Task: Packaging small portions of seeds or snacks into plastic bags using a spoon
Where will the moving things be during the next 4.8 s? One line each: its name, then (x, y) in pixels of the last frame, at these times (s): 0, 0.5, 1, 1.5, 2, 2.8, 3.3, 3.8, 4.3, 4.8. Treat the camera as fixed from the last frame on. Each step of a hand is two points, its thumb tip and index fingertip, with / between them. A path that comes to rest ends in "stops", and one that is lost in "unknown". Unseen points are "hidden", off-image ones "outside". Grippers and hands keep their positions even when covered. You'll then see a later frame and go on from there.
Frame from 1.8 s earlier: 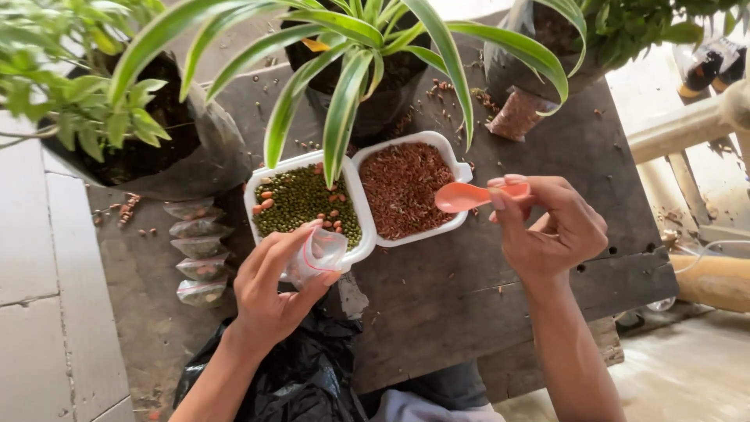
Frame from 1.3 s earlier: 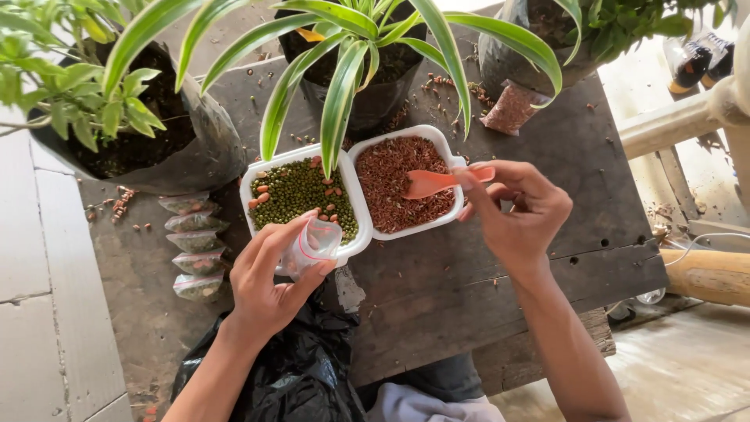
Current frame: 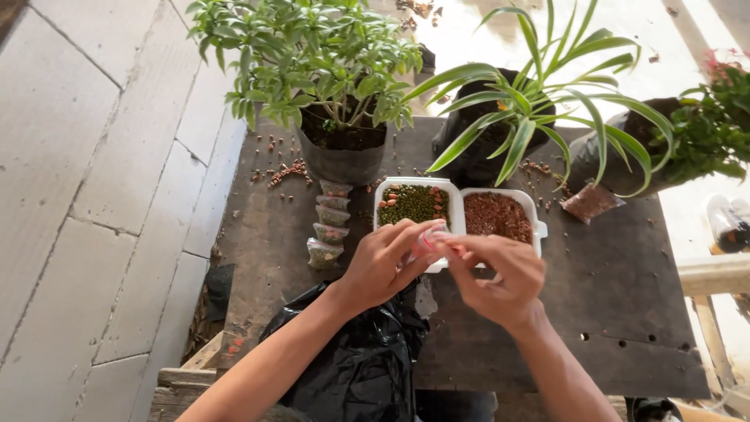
orange plastic spoon: (445, 244) (462, 245) (565, 235) (574, 238) (559, 238) (543, 236) (484, 231) (453, 245) (503, 207) (518, 215)
left hand: (438, 254)/(441, 223) (435, 254)/(443, 222) (440, 259)/(445, 224) (439, 259)/(440, 225) (439, 262)/(434, 229) (445, 265)/(441, 227) (442, 258)/(433, 217) (431, 249)/(430, 212) stops
right hand: (441, 242)/(443, 240) (480, 254)/(484, 253) (609, 239)/(604, 239) (608, 236)/(606, 245) (584, 233)/(588, 248) (580, 228)/(582, 239) (510, 213)/(521, 215) (459, 253)/(464, 251) (555, 186)/(533, 197) (565, 178)/(551, 194)

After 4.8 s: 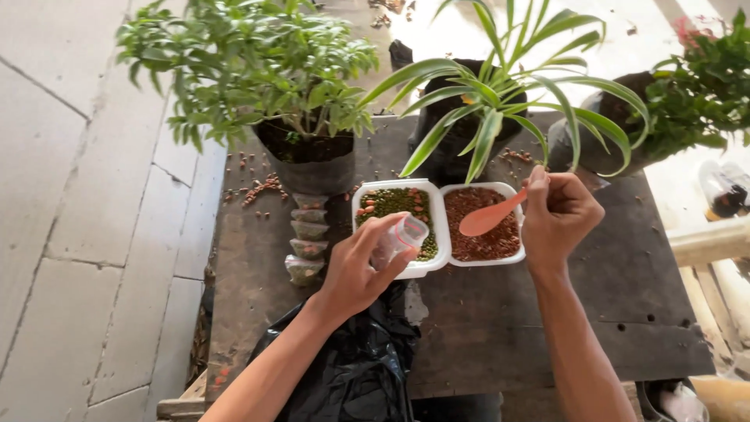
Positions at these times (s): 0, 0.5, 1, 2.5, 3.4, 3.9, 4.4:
orange plastic spoon: (497, 211) (511, 195) (492, 198) (426, 255) (511, 196) (538, 187) (503, 192)
small clear zip bag with red seal: (397, 240) (397, 239) (397, 238) (406, 249) (406, 246) (410, 245) (412, 244)
left hand: (414, 253)/(406, 216) (413, 251)/(403, 218) (411, 250)/(403, 217) (416, 258)/(422, 225) (415, 252)/(417, 224) (423, 251)/(422, 226) (426, 248)/(424, 222)
right hand: (540, 168)/(528, 185) (562, 162)/(549, 182) (525, 166)/(518, 188) (424, 255)/(420, 258) (529, 183)/(538, 171) (560, 160)/(560, 156) (518, 167)/(517, 164)

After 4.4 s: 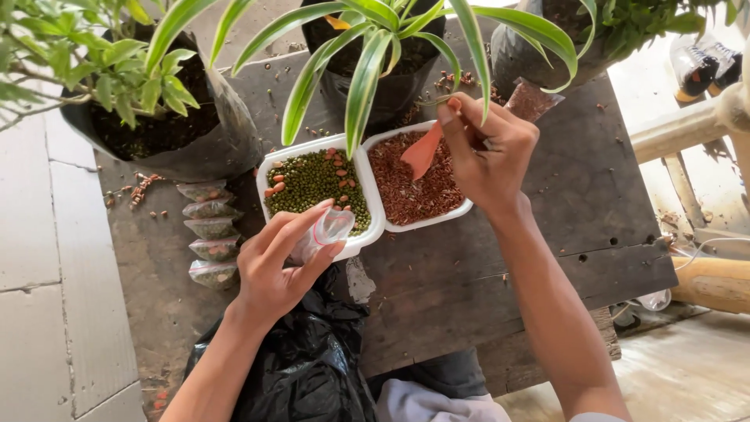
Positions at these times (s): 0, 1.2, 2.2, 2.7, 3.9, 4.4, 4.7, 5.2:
orange plastic spoon: (430, 141) (351, 231) (427, 150) (447, 132) (396, 176) (342, 245) (340, 258) (440, 165)
small clear zip bag with red seal: (321, 234) (321, 245) (317, 247) (323, 244) (330, 244) (323, 248) (319, 251) (312, 245)
left hand: (340, 235)/(331, 204) (343, 251)/(325, 222) (343, 254)/(334, 222) (346, 246)/(339, 218) (350, 246)/(339, 215) (343, 246)/(338, 224) (342, 251)/(335, 222) (342, 254)/(317, 208)
right hand: (444, 106)/(441, 101) (360, 226)/(351, 226) (456, 114)/(454, 106) (461, 97)/(463, 89) (418, 131)/(413, 123) (344, 246)/(339, 242) (346, 268)/(341, 269) (475, 125)/(464, 117)

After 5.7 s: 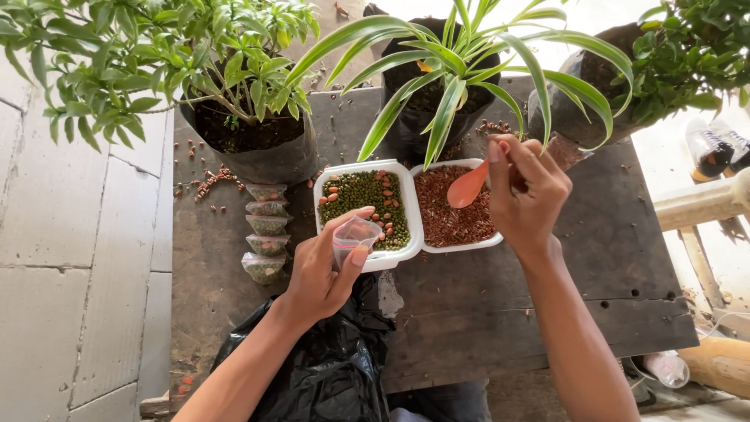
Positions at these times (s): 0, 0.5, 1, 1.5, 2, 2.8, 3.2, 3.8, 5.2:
orange plastic spoon: (477, 177) (477, 178) (464, 190) (431, 211) (397, 245) (416, 230) (474, 184) (517, 156) (477, 170)
small clear zip bag with red seal: (354, 241) (362, 244) (370, 250) (371, 252) (373, 253) (360, 250) (367, 249) (370, 247) (330, 233)
left hand: (359, 247)/(368, 208) (376, 254)/(374, 223) (391, 262)/(381, 226) (401, 266)/(388, 222) (395, 260)/(390, 228) (380, 251)/(384, 230) (389, 262)/(379, 216) (365, 253)/(371, 227) (316, 221)/(377, 214)
right hand: (495, 146)/(490, 137) (502, 143)/(493, 140) (492, 153)/(478, 155) (461, 178)/(451, 183) (409, 237)/(406, 235) (451, 224)/(443, 220) (522, 171)/(508, 165) (554, 128)/(546, 135) (513, 137)/(505, 142)

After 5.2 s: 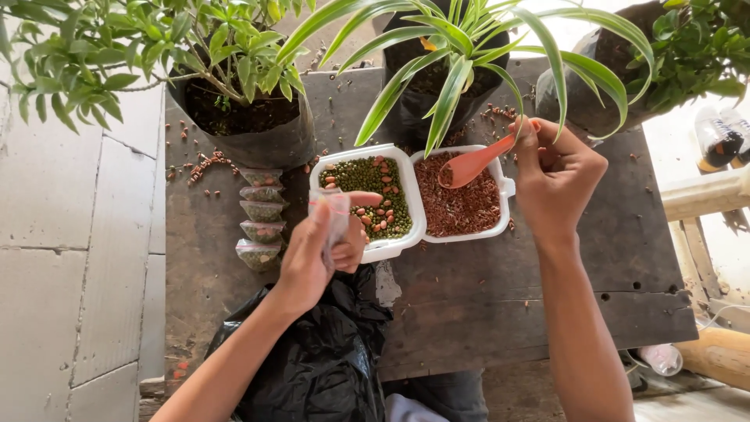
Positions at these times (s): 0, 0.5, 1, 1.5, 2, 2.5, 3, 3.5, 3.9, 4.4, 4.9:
orange plastic spoon: (484, 156) (471, 178) (434, 210) (407, 242) (408, 239) (421, 230) (419, 233) (490, 164) (503, 158) (490, 160) (496, 162)
small clear zip bag with red seal: (329, 219) (389, 249) (382, 245) (384, 243) (384, 245) (375, 243) (374, 240) (375, 233) (378, 241) stops
left hand: (315, 206)/(379, 200) (405, 264)/(408, 206) (404, 254)/(402, 200) (400, 250)/(401, 206) (393, 250)/(390, 237) (395, 247)/(379, 245) (390, 244)/(384, 239) (382, 235)/(377, 251) (404, 253)/(393, 236) stops
right hand: (523, 122)/(515, 127) (509, 134)/(497, 142) (466, 176)/(454, 182) (418, 241)/(413, 239) (432, 232)/(418, 235) (463, 227)/(455, 226) (459, 249)/(446, 242) (548, 158)/(536, 151) (546, 125)/(539, 127) (518, 128)/(516, 131) (548, 120)/(530, 127)

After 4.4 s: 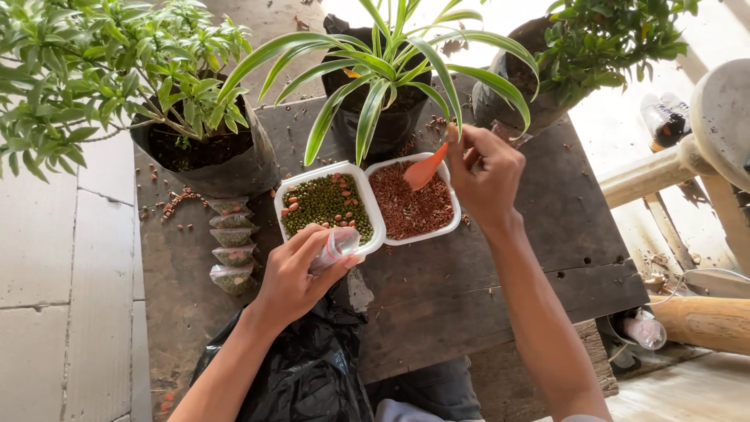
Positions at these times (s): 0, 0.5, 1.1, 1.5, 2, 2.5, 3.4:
orange plastic spoon: (431, 163) (435, 164) (396, 200) (381, 214) (362, 234) (350, 253) (347, 251)
left hand: (359, 255)/(349, 238) (360, 256)/(349, 239) (357, 259)/(347, 239) (359, 260)/(348, 235) (359, 260)/(349, 231) (354, 257)/(356, 236) (343, 256)/(343, 230)
right hand: (450, 133)/(449, 135) (470, 122)/(458, 130) (424, 152)/(413, 168) (409, 167)/(399, 184) (379, 205)/(377, 216) (351, 253)/(344, 252) (364, 269)/(360, 262)

